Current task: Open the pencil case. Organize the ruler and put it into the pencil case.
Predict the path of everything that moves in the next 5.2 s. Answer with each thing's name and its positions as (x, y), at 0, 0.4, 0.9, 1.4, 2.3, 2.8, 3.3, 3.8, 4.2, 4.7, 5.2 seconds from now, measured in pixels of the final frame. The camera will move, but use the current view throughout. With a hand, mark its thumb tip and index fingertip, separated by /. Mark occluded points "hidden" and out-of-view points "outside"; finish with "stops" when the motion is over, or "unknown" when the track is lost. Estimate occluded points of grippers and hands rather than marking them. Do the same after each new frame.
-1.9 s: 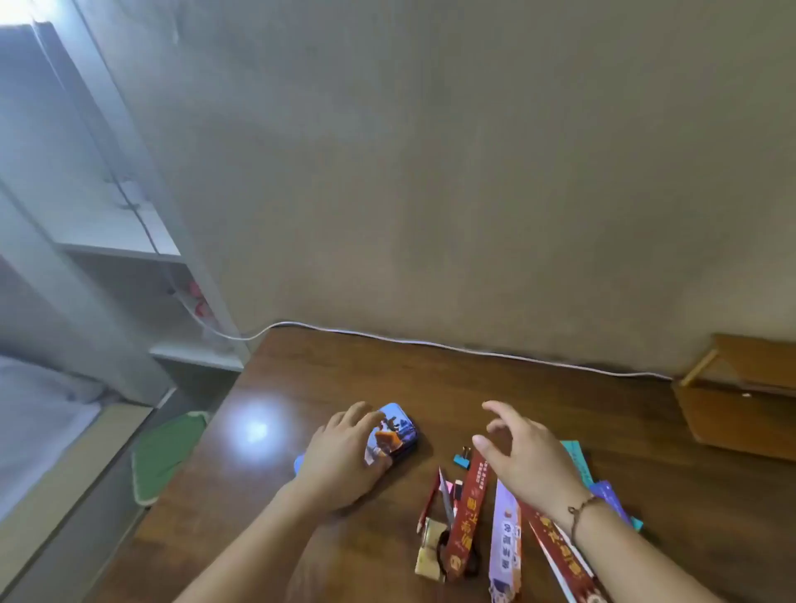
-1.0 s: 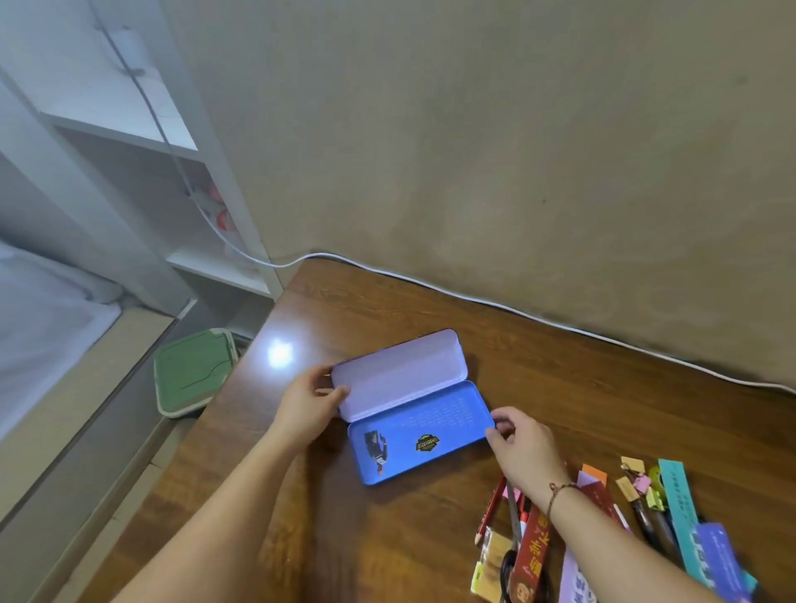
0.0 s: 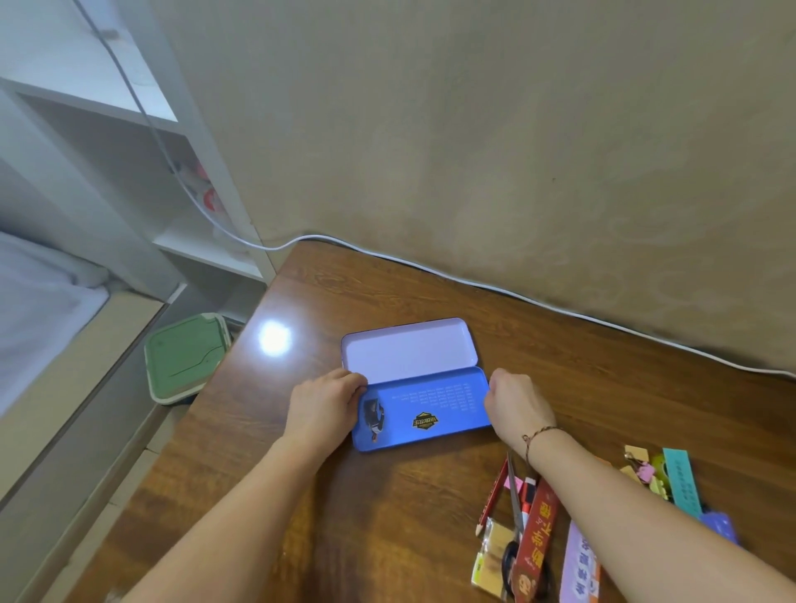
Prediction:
blue inner tray: (422, 410) (415, 390) (400, 476) (388, 527) (344, 529) stops
red bookmark ruler: (535, 537) (535, 537) (535, 537) (540, 526) (639, 569) (562, 545) outside outside (616, 570) outside outside
red bookmark ruler with cartoon head: (627, 540) (627, 540) (627, 540) (627, 540) (627, 540) (614, 553) (655, 561) (612, 595) (596, 574) (625, 593) (605, 594)
dark blue bookmark ruler: (719, 527) (719, 527) (719, 527) (719, 527) (719, 527) (719, 527) (719, 527) outside outside outside (593, 561)
left hand: (356, 395)/(361, 392) (366, 351)/(377, 354) (417, 432)/(427, 420) (397, 508)/(432, 506) (639, 585)/(629, 588) (574, 478)/(600, 511) (728, 573)/outside outside/(697, 598) (668, 588)/(666, 569) (686, 551)/(717, 600) (664, 570)/(670, 570)
right hand: (492, 389)/(493, 392) (448, 373)/(447, 342) (406, 517)/(406, 519) (537, 584)/outside outside outside outside/(792, 530) (765, 549)/(763, 522) outside outside (768, 573)/(768, 577)

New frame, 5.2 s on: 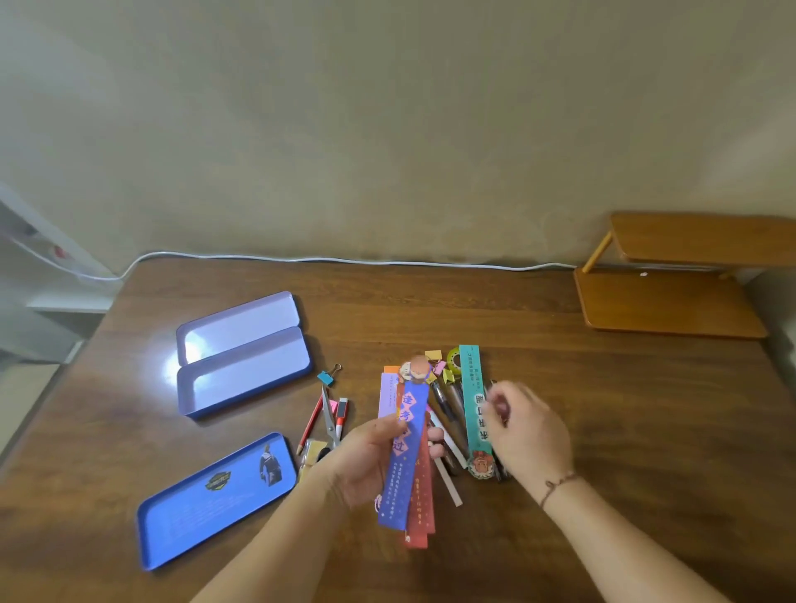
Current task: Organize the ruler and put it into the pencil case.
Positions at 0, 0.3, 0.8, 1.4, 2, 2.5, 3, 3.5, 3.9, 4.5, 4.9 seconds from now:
red bookmark ruler: (417, 504) (404, 509) (346, 463) (300, 462) (279, 436) (280, 429) (294, 434) (273, 533) (262, 534) hidden hidden
red bookmark ruler with cartoon head: (424, 472) (387, 444) (357, 455) (317, 439) (293, 421) (293, 415) (313, 413) hidden hidden hidden hidden
dark blue bookmark ruler: (405, 448) (395, 450) (363, 461) (299, 507) (291, 474) (292, 470) (282, 498) hidden hidden hidden hidden
teal bookmark ruler: (475, 410) (475, 411) (470, 405) (331, 471) (316, 440) (317, 437) (299, 484) (286, 434) (290, 449) (337, 422) hidden
lavender bookmark ruler: (387, 398) (387, 398) (387, 398) (387, 398) (379, 453) (406, 438) (327, 457) (297, 440) (286, 430) (345, 453) hidden
orange bookmark ruler: (391, 369) (391, 369) (391, 369) (391, 369) (391, 369) (391, 369) (391, 369) (387, 437) (368, 388) (365, 434) (361, 454)
left hand: (411, 423)/(430, 425) (396, 431)/(407, 425) (354, 451)/(369, 439) (319, 470)/(330, 452) (302, 440)/(312, 431) (290, 428)/(308, 419) (309, 442)/(329, 441) (288, 438)/(298, 416) (261, 399)/(309, 415) (334, 431)/(362, 439) (359, 477)/(367, 486)
right hand: (478, 399)/(482, 403) (464, 454)/(501, 482) (525, 418)/(522, 418) (378, 420)/(376, 382) (358, 521)/(384, 460) (422, 482)/(423, 486) (331, 389)/(340, 391) (373, 485)/(403, 458) (410, 390)/(396, 386) (369, 374)/(368, 376) (379, 464)/(350, 448)

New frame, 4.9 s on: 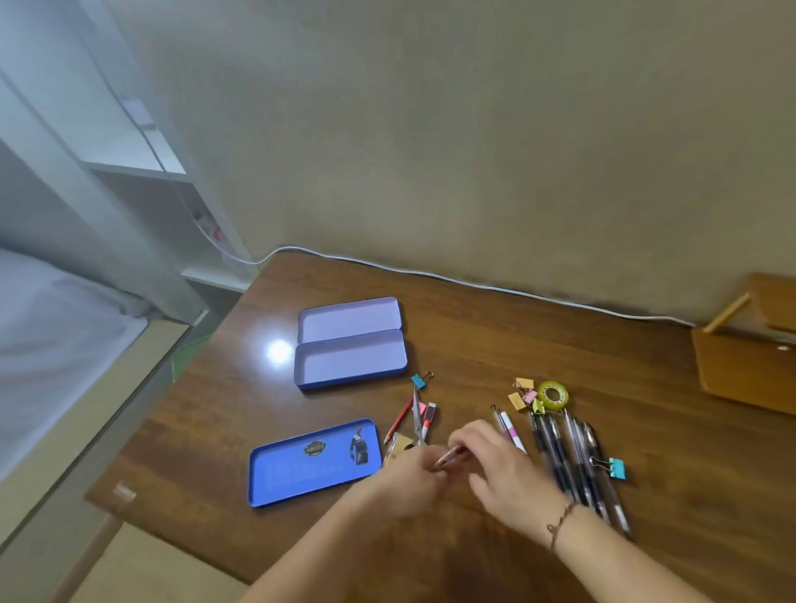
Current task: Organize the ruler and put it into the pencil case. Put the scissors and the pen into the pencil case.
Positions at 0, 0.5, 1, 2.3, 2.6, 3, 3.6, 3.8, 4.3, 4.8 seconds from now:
blue hinged tin pencil case: (351, 342) (351, 342) (351, 342) (351, 342) (351, 342) (351, 342) (351, 342) (351, 342) (358, 358) (359, 358)
orange bookmark ruler: (450, 456) (436, 496) (336, 376) (295, 328) (300, 328) stops
black-handled scissors: (418, 420) (418, 420) (418, 420) (418, 420) (418, 420) (418, 420) (418, 420) (413, 423) (392, 371) (341, 384)
left hand: (446, 476)/(456, 485) (411, 508)/(416, 495) (351, 403)/(332, 424) (316, 387)/(315, 331) (314, 386)/(315, 335) (318, 389)/(319, 338) (365, 415)/(370, 384) (349, 394)/(351, 376) (337, 414)/(347, 395) (314, 390)/(316, 371)
right hand: (469, 468)/(446, 446) (477, 498)/(456, 488) (392, 388)/(383, 381) (359, 357)/(359, 352) (360, 361)/(359, 356) (348, 358)/(355, 357) (399, 425)/(425, 419) (400, 423)/(413, 428) (380, 370)/(373, 378) (333, 380)/(332, 384)

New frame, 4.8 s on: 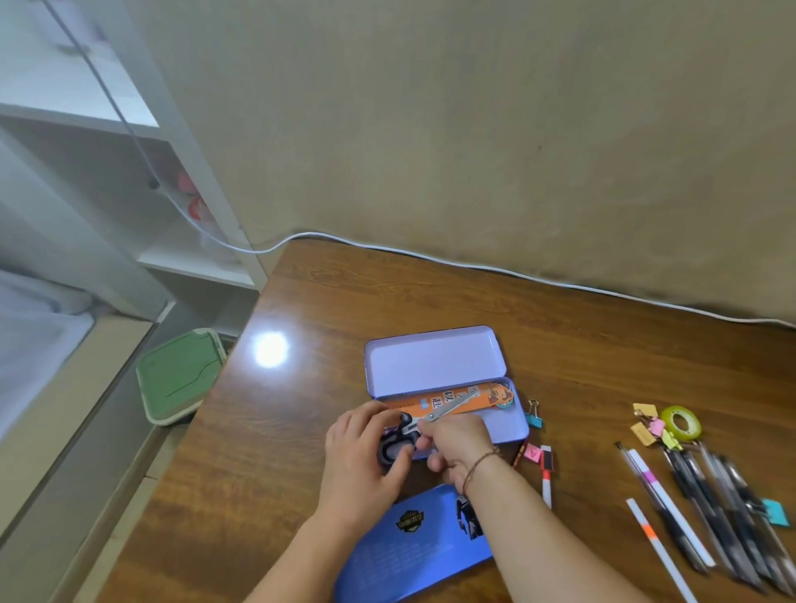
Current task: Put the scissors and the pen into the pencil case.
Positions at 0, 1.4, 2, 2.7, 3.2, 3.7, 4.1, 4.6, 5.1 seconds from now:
blue hinged tin pencil case: (442, 389) (446, 394) (455, 394) (453, 393) (453, 393) (453, 393) (453, 393) (466, 393) (474, 395)
black-handled scissors: (420, 423) (451, 441) stops
white marker with red cap: (546, 479) (518, 424) (433, 403) (441, 398) (445, 397) (487, 405) stops
white marker with orange band: (660, 550) (660, 550) (660, 550) (660, 550) (660, 550) (664, 554) (668, 558) (485, 414) (488, 416)
left hand: (408, 447)/(401, 417) (433, 467)/(419, 419) (425, 468)/(413, 427) (426, 465)/(412, 424) (424, 468)/(414, 419) (443, 463)/(416, 386) (454, 463)/(433, 386) (454, 458)/(441, 398) (451, 455)/(444, 413)
right hand: (421, 424)/(423, 433) (512, 423)/(505, 419) (442, 400)/(453, 407) (452, 409)/(457, 401) (459, 407)/(462, 402) (624, 461)/(619, 457) (678, 577)/(678, 579) (500, 416)/(499, 411) (631, 468)/(634, 458)

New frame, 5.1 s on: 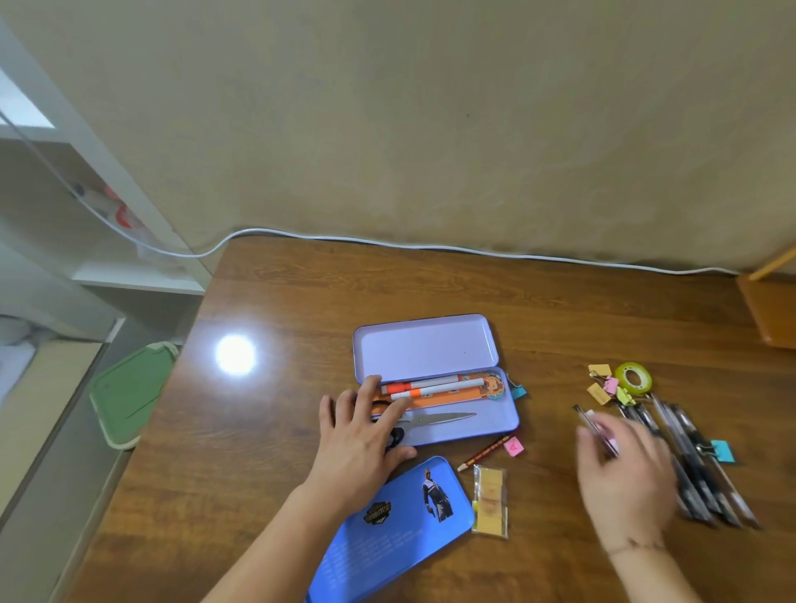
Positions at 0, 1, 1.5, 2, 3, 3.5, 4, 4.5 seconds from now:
white marker with pink band: (607, 438) (486, 414) (436, 407) (457, 410) stops
teal binder clip: (517, 392) (517, 392) (517, 392) (526, 418) (490, 418) (488, 399) (490, 402) (541, 420)
left hand: (413, 441)/(404, 399) (408, 449)/(397, 400) (404, 452)/(398, 405) (445, 452)/(436, 400) (443, 455)/(438, 404) (441, 454)/(438, 404) (441, 454)/(437, 405) (443, 457)/(435, 393)
right hand: (587, 429)/(589, 419) (518, 425)/(507, 410) (451, 408)/(449, 399) (540, 425)/(524, 411) (487, 425)/(484, 405) (493, 394)/(495, 391) (489, 394)/(492, 387) (592, 394)/(587, 378)

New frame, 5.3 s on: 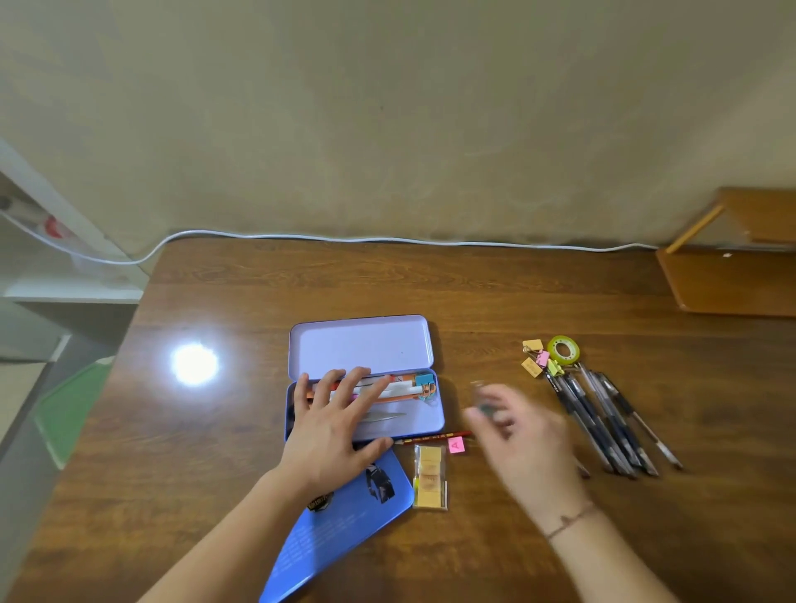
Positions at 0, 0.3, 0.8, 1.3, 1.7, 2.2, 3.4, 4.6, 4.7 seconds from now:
blue hinged tin pencil case: (363, 375) (363, 375) (363, 375) (363, 375) (363, 375) (396, 377) stops
teal binder clip: (486, 407) (418, 420) (410, 423) (433, 423) stops
pink binder clip: (542, 358) (542, 358) (542, 358) (542, 358) (542, 358) hidden (429, 416) hidden hidden
yellow-green binder clip: (555, 368) (555, 368) (555, 368) (555, 368) (555, 368) (555, 368) (555, 368) (543, 354) (520, 369)
left hand: (387, 434)/(385, 377) (388, 434)/(383, 375) (387, 435)/(380, 374) (388, 428)/(373, 364) (389, 428)/(374, 357) (421, 440)/(408, 364) (395, 438)/(373, 370) (437, 400)/(432, 403) (437, 398)/(431, 401)
right hand: (466, 415)/(473, 393) (410, 421)/(432, 416) (420, 421)/(427, 411) (503, 430)/(503, 413) (534, 359)/(540, 350) (538, 350)/(535, 348) (445, 402)/(441, 408) (558, 348)/(538, 341) (537, 360)/(515, 355)

